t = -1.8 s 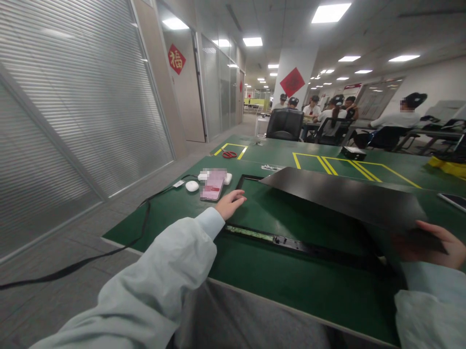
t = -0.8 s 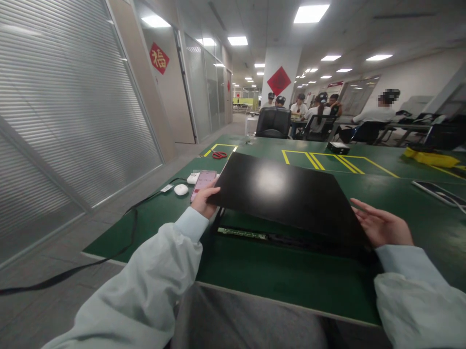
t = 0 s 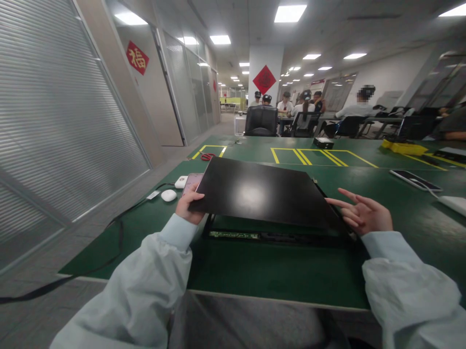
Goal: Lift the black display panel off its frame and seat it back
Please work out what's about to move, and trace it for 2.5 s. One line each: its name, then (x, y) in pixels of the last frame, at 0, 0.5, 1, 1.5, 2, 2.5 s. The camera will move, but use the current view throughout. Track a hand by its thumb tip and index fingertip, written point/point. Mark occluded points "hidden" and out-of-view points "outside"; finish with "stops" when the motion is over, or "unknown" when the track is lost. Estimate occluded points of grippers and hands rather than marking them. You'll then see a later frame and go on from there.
black display panel: (261, 192) (265, 195) (272, 201) stops
left hand: (204, 194)/(204, 184) (209, 197)/(206, 186) (223, 203)/(218, 193) stops
right hand: (350, 196)/(339, 191) (345, 197)/(333, 196) (349, 201)/(343, 197) (346, 200)/(341, 198) (340, 201)/(337, 199) (337, 200)/(336, 200)

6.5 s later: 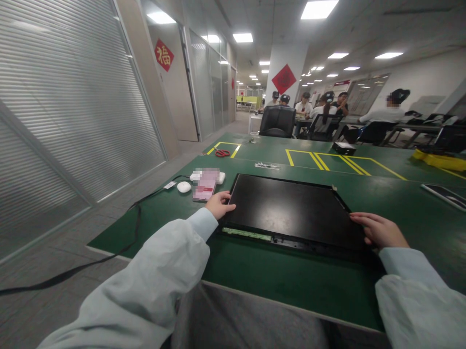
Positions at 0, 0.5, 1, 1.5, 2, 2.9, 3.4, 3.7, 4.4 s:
left hand: (239, 208)/(231, 201) (239, 209)/(231, 201) (239, 210)/(231, 202) (238, 211)/(231, 201) (236, 210)/(235, 202) (231, 210)/(235, 198) (231, 200)/(233, 188) (231, 198)/(230, 187) (236, 192)/(231, 186)

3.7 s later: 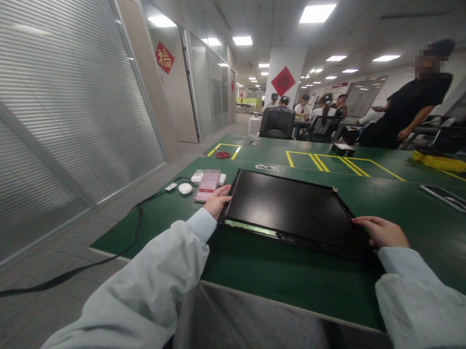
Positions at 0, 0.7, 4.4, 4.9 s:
black display panel: (286, 204) (286, 203) hidden (391, 206)
left hand: (233, 199)/(231, 188) (237, 194)/(232, 187) (240, 209)/(238, 201) (241, 209)/(238, 201)

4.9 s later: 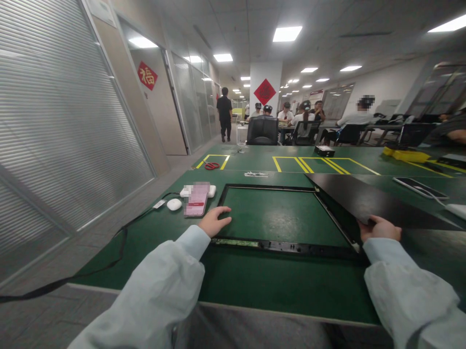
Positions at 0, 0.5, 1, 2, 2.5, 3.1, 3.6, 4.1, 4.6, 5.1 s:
black display panel: (370, 201) (342, 193) (317, 187) (300, 200) (294, 199) (269, 203) (271, 205) (275, 207) stops
left hand: (233, 220)/(230, 212) (233, 220)/(231, 213) (224, 198)/(222, 198) (213, 195)/(216, 191) (223, 201)/(227, 196) (208, 198)/(210, 189) (213, 200)/(215, 191) (221, 204)/(225, 191) (223, 205)/(226, 193) (224, 206)/(227, 196)

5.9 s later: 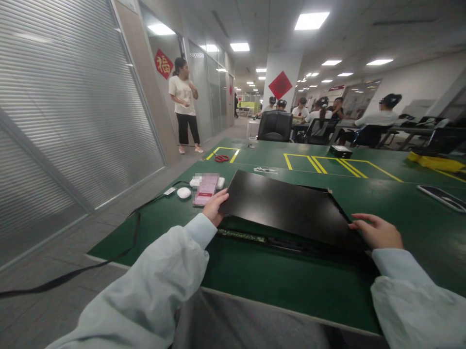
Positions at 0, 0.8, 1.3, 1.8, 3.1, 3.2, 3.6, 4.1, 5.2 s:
left hand: (231, 195)/(232, 189) (234, 196)/(234, 191) (236, 205)/(232, 197) (240, 211)/(233, 204) (235, 212)/(233, 207) stops

